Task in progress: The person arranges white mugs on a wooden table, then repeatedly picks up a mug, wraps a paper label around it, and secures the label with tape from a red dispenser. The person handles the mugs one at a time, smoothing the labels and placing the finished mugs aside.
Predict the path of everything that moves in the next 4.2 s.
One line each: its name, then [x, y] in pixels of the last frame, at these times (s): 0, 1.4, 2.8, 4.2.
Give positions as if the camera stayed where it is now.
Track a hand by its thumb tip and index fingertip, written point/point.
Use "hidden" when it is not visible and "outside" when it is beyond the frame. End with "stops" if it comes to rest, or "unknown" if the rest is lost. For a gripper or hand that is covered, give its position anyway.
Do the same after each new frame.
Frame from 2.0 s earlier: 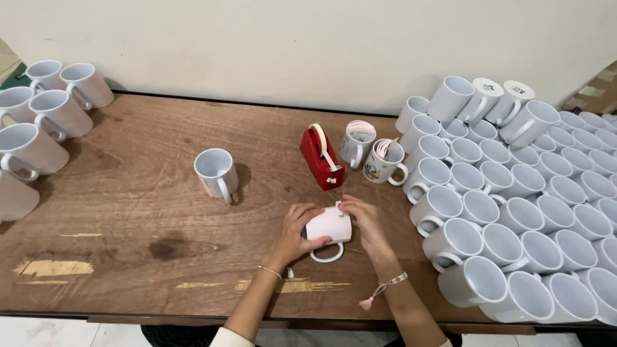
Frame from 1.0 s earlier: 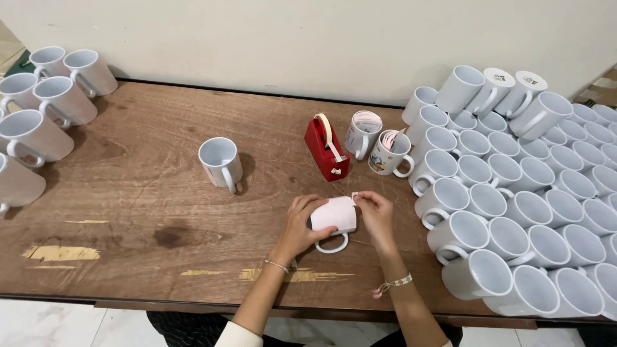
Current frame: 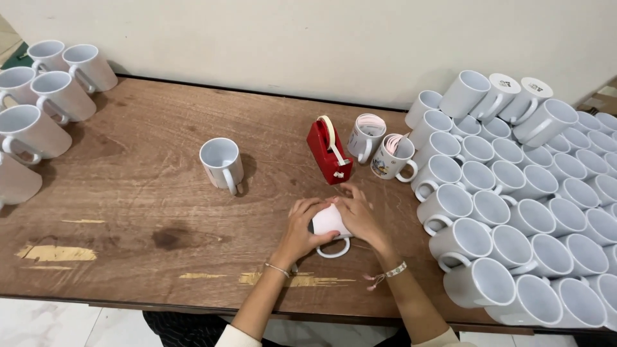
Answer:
white ceramic mug: [333, 226] [328, 209] stops
pale pink paper label: [329, 221] [329, 201] stops
left hand: [339, 234]/[329, 205] [327, 208]/[326, 210] stops
right hand: [335, 200]/[329, 204] [359, 185]/[360, 170] [344, 200]/[344, 195] [332, 218]/[349, 193]

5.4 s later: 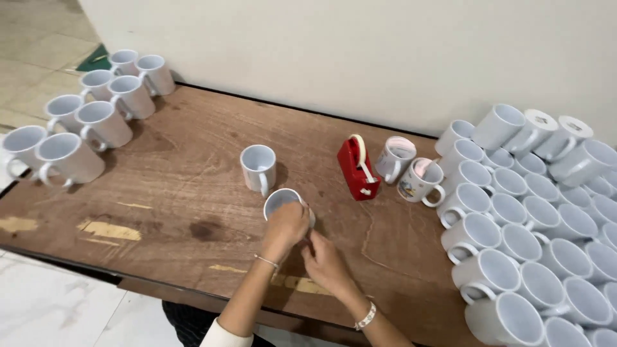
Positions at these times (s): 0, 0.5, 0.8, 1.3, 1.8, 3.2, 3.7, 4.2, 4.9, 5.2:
white ceramic mug: [286, 208] [214, 181] stops
white ceramic mug: [585, 163] [585, 163] [585, 163] [585, 163] [586, 156] [347, 233] [349, 232] [349, 231] [352, 228] [346, 223]
pale pink paper label: [308, 217] [205, 197] stops
pale pink paper label: hidden hidden hidden hidden hidden hidden hidden [428, 166] [386, 217] [347, 233]
left hand: [305, 203]/[301, 222] [252, 192]/[238, 175] [255, 196]/[240, 180] [512, 181]/[506, 172] [560, 171]/[547, 168] [344, 234]/[343, 229] [348, 231]/[345, 228] [348, 230]/[347, 227] [339, 201]/[341, 208] [351, 221]/[336, 217]
right hand: [305, 247]/[299, 238] [221, 215]/[222, 201] [246, 209]/[255, 187] [511, 194]/[514, 178] [561, 212]/[565, 206] [358, 229]/[363, 211] [420, 170]/[426, 172] [420, 168]/[429, 182] [382, 227]/[386, 213] [348, 242]/[345, 209]

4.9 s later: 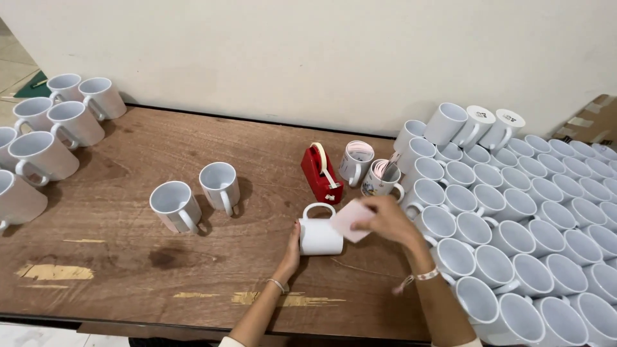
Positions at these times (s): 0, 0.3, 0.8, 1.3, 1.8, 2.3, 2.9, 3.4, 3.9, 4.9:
pale pink paper label: [352, 221] [318, 241] [320, 236] [320, 234] [322, 236] [322, 236] stops
small piece of tape: hidden hidden hidden hidden hidden hidden hidden [332, 183] [342, 196] hidden
left hand: [305, 210]/[311, 216] [321, 228]/[307, 226] [312, 241]/[312, 233] [322, 253]/[316, 222] [325, 255]/[321, 224] [324, 256]/[321, 225] [323, 258]/[320, 227] stops
right hand: [350, 231]/[352, 217] [320, 249]/[314, 217] [324, 253]/[323, 224] [336, 246]/[347, 212] [351, 252]/[361, 221] [352, 251]/[359, 222] [352, 211]/[350, 197] [333, 184]/[332, 183] [343, 198]/[342, 197] [325, 229]/[342, 210]

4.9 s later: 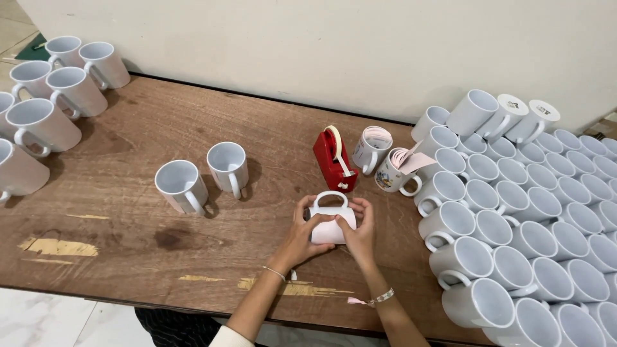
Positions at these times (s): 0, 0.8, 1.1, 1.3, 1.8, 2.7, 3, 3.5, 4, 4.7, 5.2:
white ceramic mug: [332, 224] [333, 222] [330, 218] [330, 213] [323, 215] [323, 214] [322, 213] [324, 214] [323, 214] [325, 215] [333, 223]
pale pink paper label: [331, 229] [331, 228] [331, 220] [330, 213] [324, 211] [324, 209] [322, 208] [324, 207] [324, 209] [326, 211] [338, 230]
small piece of tape: hidden hidden hidden hidden [348, 172] [349, 180] [353, 198] [333, 216] hidden hidden hidden
left hand: [334, 249]/[333, 219] [335, 247]/[330, 212] [334, 239]/[309, 199] [332, 234]/[320, 224] [329, 221]/[318, 221] [325, 220]/[319, 217] [324, 218]/[318, 215] [329, 217]/[322, 214] [329, 218]/[323, 215] [327, 220]/[321, 217] [323, 247]/[322, 245]
right hand: [337, 218]/[355, 199] [334, 216]/[354, 196] [331, 238]/[342, 204] [331, 235]/[341, 197] [350, 174]/[354, 169] [349, 181]/[348, 180] [354, 199]/[354, 194] [332, 222]/[333, 212] [328, 214]/[343, 207] [325, 234]/[343, 193] [372, 214]/[365, 191]

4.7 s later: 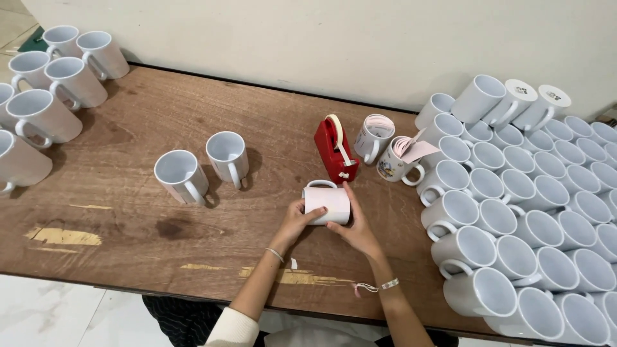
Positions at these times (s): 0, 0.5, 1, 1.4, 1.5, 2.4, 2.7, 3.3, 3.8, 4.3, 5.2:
white ceramic mug: [326, 205] [334, 213] [336, 214] [335, 211] [335, 211] [334, 213] [338, 218] [337, 212] stops
pale pink paper label: [327, 201] [339, 220] hidden hidden hidden hidden hidden hidden hidden hidden hidden
pale pink paper label: hidden hidden hidden hidden [381, 126] [366, 130] [343, 210] [337, 203] stops
left hand: [328, 210]/[322, 208] [323, 237]/[323, 236] [326, 202]/[331, 195] [325, 214]/[325, 205] [326, 214]/[326, 206] [318, 211]/[319, 200] [323, 198]/[324, 197] [338, 206]/[319, 178] [342, 209]/[337, 189] stops
right hand: [325, 225]/[344, 183] [373, 204]/[366, 181] [337, 237]/[350, 209] [376, 163]/[375, 151] [377, 131]/[373, 132] [375, 135]/[377, 133] [342, 200]/[326, 194] [344, 213]/[344, 194] [349, 225]/[359, 190] [348, 225]/[358, 194] [349, 160]/[346, 157]

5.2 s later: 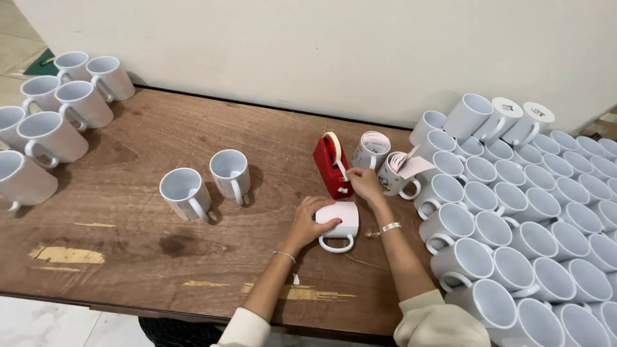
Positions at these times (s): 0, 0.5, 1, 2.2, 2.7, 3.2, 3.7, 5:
small piece of tape: [346, 175] [350, 186] [352, 217] hidden hidden hidden hidden hidden
left hand: [341, 220]/[335, 203] [341, 221]/[335, 202] [340, 220]/[335, 202] [339, 219]/[334, 202] [340, 220]/[334, 202] [341, 223]/[332, 202] [341, 220]/[331, 201] [343, 203]/[332, 207]
right hand: [346, 174]/[344, 172] [350, 185]/[349, 184] [353, 218]/[350, 217] [343, 218]/[349, 199] [340, 231]/[350, 200] [338, 237]/[351, 199] [341, 230]/[350, 198] [336, 233]/[351, 198]

